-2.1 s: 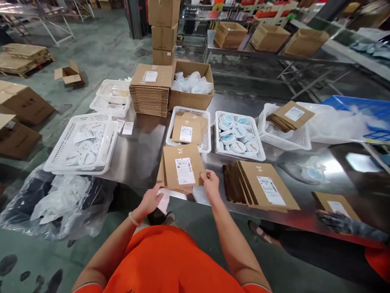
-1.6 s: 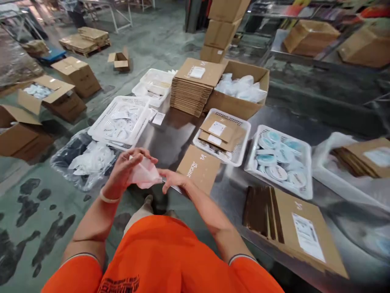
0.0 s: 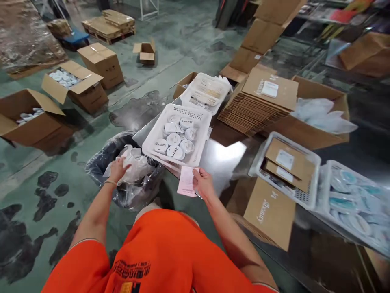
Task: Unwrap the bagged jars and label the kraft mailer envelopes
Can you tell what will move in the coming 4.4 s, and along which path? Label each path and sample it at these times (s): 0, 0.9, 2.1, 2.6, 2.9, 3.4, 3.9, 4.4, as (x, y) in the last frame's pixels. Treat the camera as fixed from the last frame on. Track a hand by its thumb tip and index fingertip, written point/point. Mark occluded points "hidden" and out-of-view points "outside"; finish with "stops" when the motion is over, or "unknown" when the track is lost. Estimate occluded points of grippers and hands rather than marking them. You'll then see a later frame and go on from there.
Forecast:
strip of shipping labels: (187, 181) (180, 181) (169, 123) (190, 144) (194, 135) (183, 139) (205, 146) (225, 202)
left hand: (129, 159)/(128, 161) (169, 175)/(163, 180) unknown
right hand: (192, 170)/(194, 172) (191, 169)/(193, 173) (178, 128)/(174, 129) (191, 132)/(190, 137) (197, 127)/(194, 134) (227, 72)/(227, 74) (219, 136)/(214, 137) (277, 203)/(267, 206)

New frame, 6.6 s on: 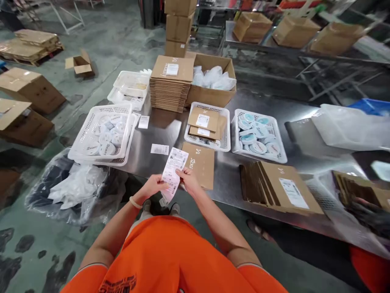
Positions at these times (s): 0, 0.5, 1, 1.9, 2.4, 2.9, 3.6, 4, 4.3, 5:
strip of shipping labels: (172, 173) (180, 189) (163, 199) (169, 197) (174, 193) (162, 188) (164, 186) (181, 191) (186, 194) (182, 193)
kraft mailer envelope: (199, 165) (199, 165) (199, 165) (199, 165) (199, 165) (177, 148) (102, 127) stops
right hand: (173, 171)/(172, 171) (182, 187)/(180, 182) (226, 164)/(221, 169) (187, 180)/(187, 170) (193, 163)/(201, 156) (192, 156)/(196, 147) (172, 182)/(173, 178) (186, 189)/(185, 186) (195, 189)/(192, 192) (190, 165)/(194, 155)

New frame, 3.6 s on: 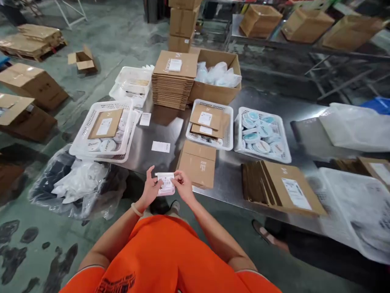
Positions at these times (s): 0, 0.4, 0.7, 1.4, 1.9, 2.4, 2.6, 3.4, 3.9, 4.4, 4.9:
strip of shipping labels: (165, 184) (182, 189) (187, 193) (182, 192) (180, 191) (155, 186) (157, 187) (181, 195) (192, 197) (174, 199) (180, 193)
kraft mailer envelope: (198, 164) (198, 164) (198, 164) (198, 164) (202, 163) (117, 123) (104, 126) stops
left hand: (165, 180)/(156, 167) (186, 193)/(185, 184) (192, 197)/(190, 190) unknown
right hand: (172, 180)/(174, 177) (187, 188)/(185, 185) (196, 188)/(192, 191) (191, 164)/(196, 154) (212, 169)/(217, 163) (141, 137)/(144, 125) (160, 185)/(159, 178) (185, 191)/(184, 193) (203, 162)/(204, 163) (189, 166)/(193, 156) (213, 172)/(217, 166)

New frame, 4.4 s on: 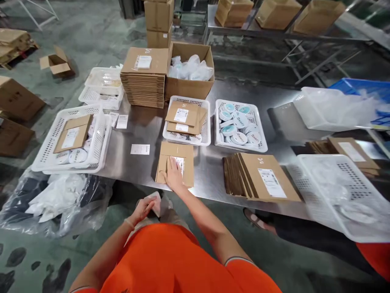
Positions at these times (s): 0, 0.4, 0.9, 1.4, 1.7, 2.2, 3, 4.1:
strip of shipping labels: (155, 203) (160, 197) (137, 197) (137, 196) (147, 200) (161, 199) (159, 202) (136, 200)
kraft mailer envelope: (176, 164) (178, 164) (124, 149) (72, 135) stops
left hand: (158, 206)/(159, 203) (160, 188)/(161, 180) (140, 202)/(141, 192) (133, 182)/(135, 181) (146, 195)/(146, 188) (165, 202)/(162, 194) (157, 201)/(158, 203) (140, 206)/(139, 193)
right hand: (168, 167)/(172, 156) (192, 170)/(196, 164) unknown

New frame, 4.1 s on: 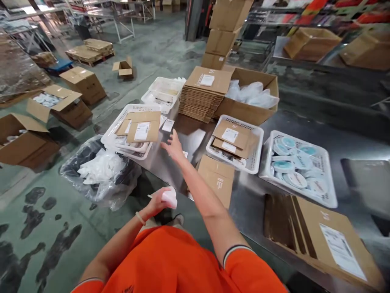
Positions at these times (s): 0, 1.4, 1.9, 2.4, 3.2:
strip of shipping labels: (169, 198) (200, 207) hidden hidden (170, 193)
kraft mailer envelope: (215, 180) (215, 180) (215, 180) (216, 181) (140, 124)
left hand: (172, 204)/(171, 192) (204, 219)/(200, 212) unknown

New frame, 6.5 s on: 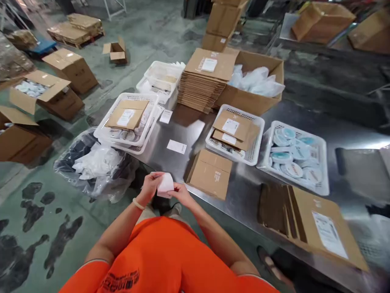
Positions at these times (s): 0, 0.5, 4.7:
strip of shipping labels: (165, 185) (184, 206) (220, 169)
kraft mailer envelope: (127, 115) (127, 115) (264, 120)
white perforated plastic basket: (126, 122) (126, 122) (262, 118)
left hand: (164, 177)/(163, 176) (184, 199)/(183, 191) (239, 136)/(236, 140)
right hand: (167, 191)/(169, 189) (184, 193)/(185, 191) (272, 144)/(270, 141)

